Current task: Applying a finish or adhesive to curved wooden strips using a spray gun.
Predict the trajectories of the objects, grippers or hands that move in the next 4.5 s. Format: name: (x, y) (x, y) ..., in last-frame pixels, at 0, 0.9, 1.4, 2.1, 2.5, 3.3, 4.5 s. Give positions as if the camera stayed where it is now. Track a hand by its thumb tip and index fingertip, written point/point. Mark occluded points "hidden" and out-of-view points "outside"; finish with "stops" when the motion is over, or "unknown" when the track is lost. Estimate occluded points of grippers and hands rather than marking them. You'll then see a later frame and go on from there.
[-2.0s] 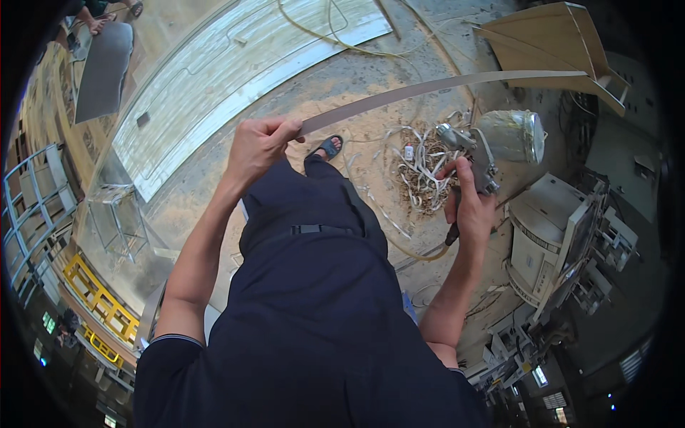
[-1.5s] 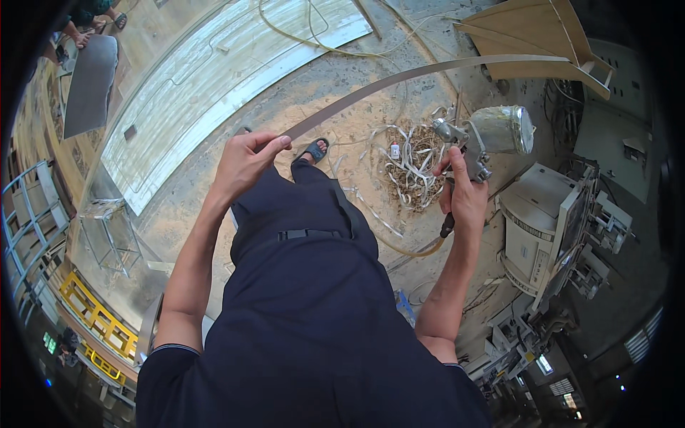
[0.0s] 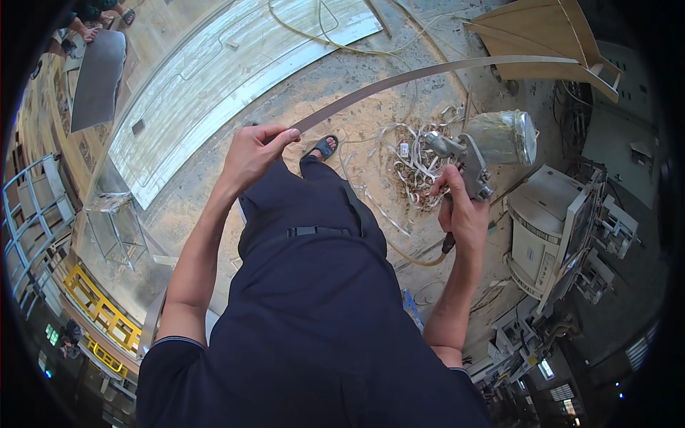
left hand: (293, 134)/(292, 142) (295, 135)/(294, 143) (297, 138)/(296, 145) (294, 136)/(294, 143) (290, 138)/(288, 144) (249, 162)/(251, 166) (256, 164)/(252, 170)
right hand: (449, 166)/(440, 173) (458, 167)/(449, 177) (459, 177)/(450, 185) (467, 187)/(454, 197) (455, 193)/(444, 201) (443, 171)/(433, 189) (469, 136)/(458, 154)

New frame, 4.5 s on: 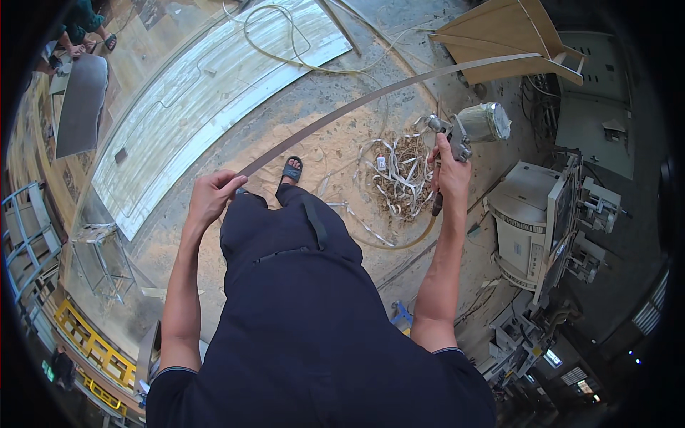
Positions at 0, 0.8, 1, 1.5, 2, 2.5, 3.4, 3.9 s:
left hand: (243, 179)/(240, 186) (231, 187)/(230, 190) (210, 197)/(212, 200) (196, 202)/(199, 200) (199, 200)/(201, 201) stops
right hand: (441, 133)/(433, 151) (353, 180)/(355, 204) (333, 190)/(335, 208) (338, 194)/(337, 211) (316, 213)/(319, 228) (322, 215)/(326, 228) (285, 241)/(290, 250) (284, 239)/(292, 253)

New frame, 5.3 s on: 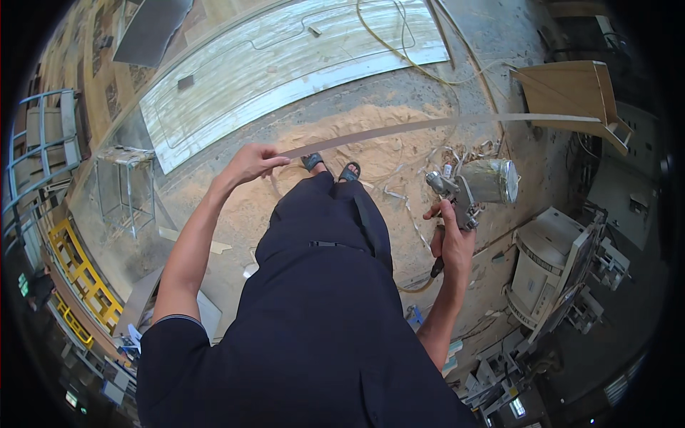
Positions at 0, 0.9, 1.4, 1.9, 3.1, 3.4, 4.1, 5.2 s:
left hand: (287, 160)/(280, 167) (250, 179)/(243, 180) (247, 168)/(243, 169) (248, 163)/(245, 163) (249, 154)/(244, 155) (248, 153)/(244, 154) (169, 206)/(165, 213) (180, 214)/(180, 209)
right hand: (447, 200)/(436, 209) (415, 195)/(409, 214) (405, 200)/(398, 219) (398, 206)/(391, 224) (316, 220)/(320, 227) (363, 216)/(362, 225) (353, 211)/(348, 215) (279, 243)/(284, 260)

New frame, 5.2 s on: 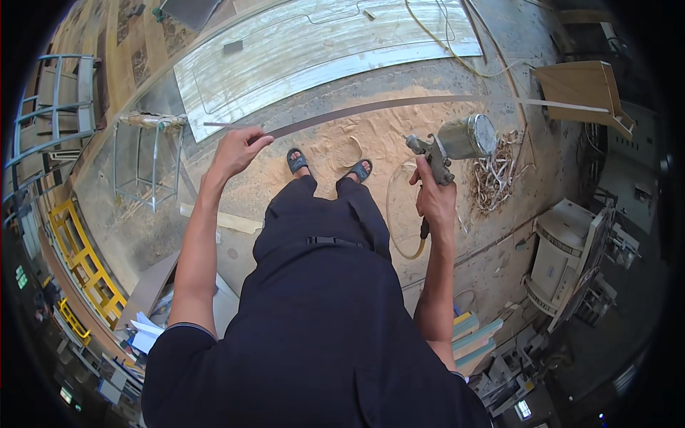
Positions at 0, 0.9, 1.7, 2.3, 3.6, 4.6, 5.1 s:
left hand: (269, 139)/(264, 138) (267, 132)/(263, 132) (268, 132)/(264, 131) (267, 129)/(263, 129) (270, 126)/(266, 126) (225, 151)/(221, 148) (233, 157)/(228, 153)
right hand: (419, 160)/(416, 182) (404, 171)/(398, 188) (418, 174)/(411, 195) (407, 175)/(401, 192) (366, 167)/(364, 189) (303, 176)/(309, 194) (306, 195)/(310, 207)

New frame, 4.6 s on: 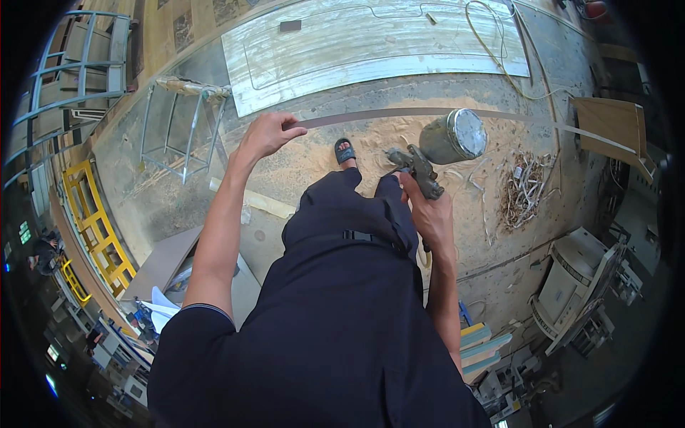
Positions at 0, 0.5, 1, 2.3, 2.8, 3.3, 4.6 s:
left hand: (304, 131)/(296, 128) (311, 140)/(302, 134) (251, 187)/(234, 188) (264, 186)/(257, 181) (265, 182)/(258, 177) (261, 178)/(252, 172) (199, 191)/(195, 186)
right hand: (406, 176)/(406, 194) (404, 194)/(402, 206) (430, 218)/(425, 223) (352, 236)/(349, 253) (343, 238)/(341, 257) (307, 235)/(311, 251) (288, 214)/(294, 233)

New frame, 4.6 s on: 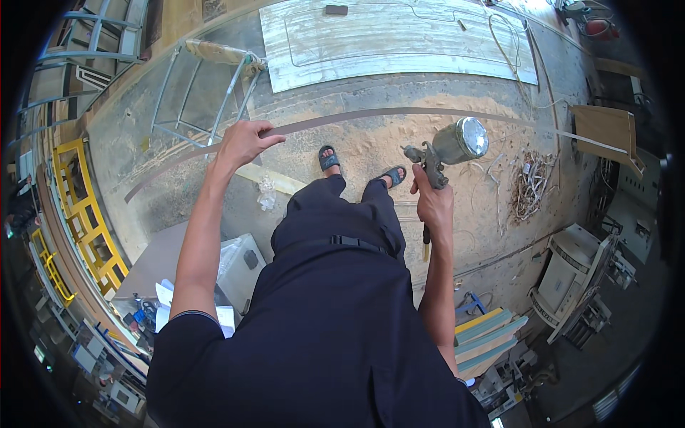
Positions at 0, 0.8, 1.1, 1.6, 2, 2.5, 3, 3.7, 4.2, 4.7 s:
left hand: (283, 139)/(270, 135) (287, 145)/(275, 142) (287, 153)/(273, 150) (249, 162)/(234, 161) (238, 151)/(224, 155) (237, 140)/(221, 143) (235, 136)/(223, 138) (239, 132)/(229, 133) stops
right hand: (417, 165)/(416, 188) (431, 174)/(429, 195) (444, 175)/(442, 186) (441, 162)/(431, 177) (402, 165)/(394, 178) (336, 158)/(335, 183) (351, 160)/(349, 185) (358, 163)/(355, 190) (341, 166)/(341, 189) (334, 167)/(335, 192)

